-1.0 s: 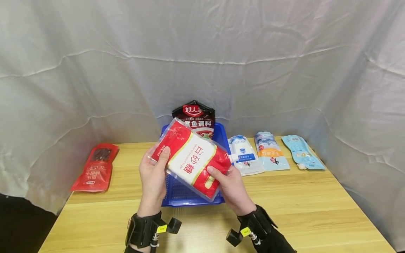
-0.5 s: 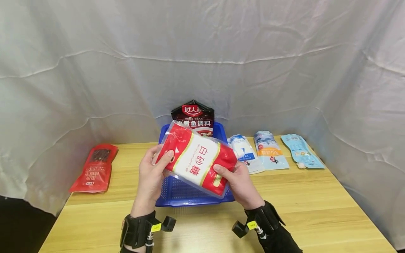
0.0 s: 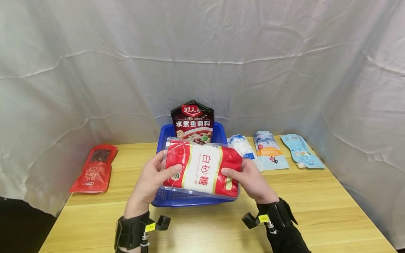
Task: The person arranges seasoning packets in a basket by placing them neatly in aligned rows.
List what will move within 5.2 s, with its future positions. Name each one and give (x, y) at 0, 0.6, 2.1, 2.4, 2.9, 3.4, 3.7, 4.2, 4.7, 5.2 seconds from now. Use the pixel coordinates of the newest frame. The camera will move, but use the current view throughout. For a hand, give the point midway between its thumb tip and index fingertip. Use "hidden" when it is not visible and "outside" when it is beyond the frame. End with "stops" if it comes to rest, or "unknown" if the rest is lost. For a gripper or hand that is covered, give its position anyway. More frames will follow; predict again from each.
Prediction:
red and white sugar pouch with spout: (202, 169) (203, 168) (205, 153) (209, 153) (212, 161) (212, 155) (211, 149) (214, 148) (215, 149) (213, 157)
left hand: (179, 158) (181, 158) (183, 151) (182, 153) (190, 161) (190, 159) (189, 156) (192, 156) (193, 158) (198, 165)
right hand: (222, 166) (223, 163) (229, 152) (234, 151) (234, 153) (233, 150) (226, 153) (225, 153) (226, 154) (223, 160)

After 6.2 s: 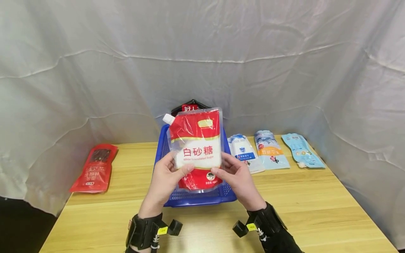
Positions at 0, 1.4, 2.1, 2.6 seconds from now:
red and white sugar pouch with spout: (197, 150) (197, 161) (196, 167) (193, 153)
left hand: (191, 158) (193, 159) (193, 163) (178, 153)
right hand: (216, 160) (221, 148) (207, 149) (203, 135)

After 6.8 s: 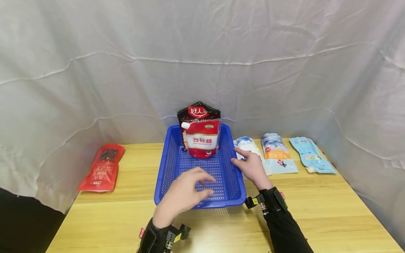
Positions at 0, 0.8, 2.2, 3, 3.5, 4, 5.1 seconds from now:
red dried chili pouch: (103, 168) (103, 168) (116, 165) (120, 168) (121, 159) (127, 148) (190, 162)
left hand: (216, 186) (142, 134) (110, 160) (115, 162) (116, 149) (121, 137) (187, 148)

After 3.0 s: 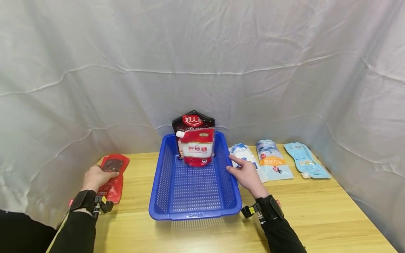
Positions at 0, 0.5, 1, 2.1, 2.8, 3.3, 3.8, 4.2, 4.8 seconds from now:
red dried chili pouch: (114, 179) (115, 169) (120, 158) (185, 171) (199, 181) (201, 185) (202, 185) (205, 180) (206, 167)
left hand: (109, 172) (110, 159) (115, 147) (181, 157) (200, 169) (206, 176) (208, 177) (197, 164) (179, 155)
right hand: (229, 161) (229, 161) (229, 161) (229, 161) (231, 152) (220, 161) (221, 162) (226, 157) (236, 150)

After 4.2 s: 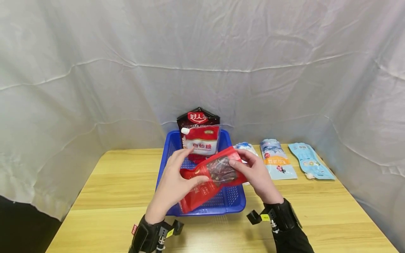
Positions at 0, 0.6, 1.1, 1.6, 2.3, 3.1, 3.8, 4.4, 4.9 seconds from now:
red dried chili pouch: (211, 179) (213, 165) (210, 161) (209, 161) (206, 170) (206, 173) (211, 160) (213, 156) (213, 156)
left hand: (202, 162) (185, 152) (193, 157) (190, 157) (194, 163) (200, 167) (190, 156) (204, 163) (207, 167)
right hand: (231, 156) (241, 149) (239, 149) (239, 148) (226, 161) (215, 174) (222, 163) stops

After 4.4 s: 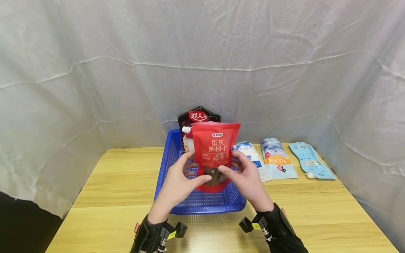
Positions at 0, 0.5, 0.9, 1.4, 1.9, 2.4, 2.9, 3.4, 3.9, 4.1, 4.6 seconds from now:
red dried chili pouch: (214, 155) (214, 155) (212, 156) (215, 169) (214, 170) (211, 152) (207, 146) (203, 149) (201, 152) stops
left hand: (204, 162) (208, 166) (204, 166) (203, 175) (202, 176) (175, 158) (165, 170) (165, 176) stops
right hand: (223, 159) (221, 160) (234, 151) (233, 158) (229, 162) (227, 145) (215, 137) (208, 140) (202, 139) stops

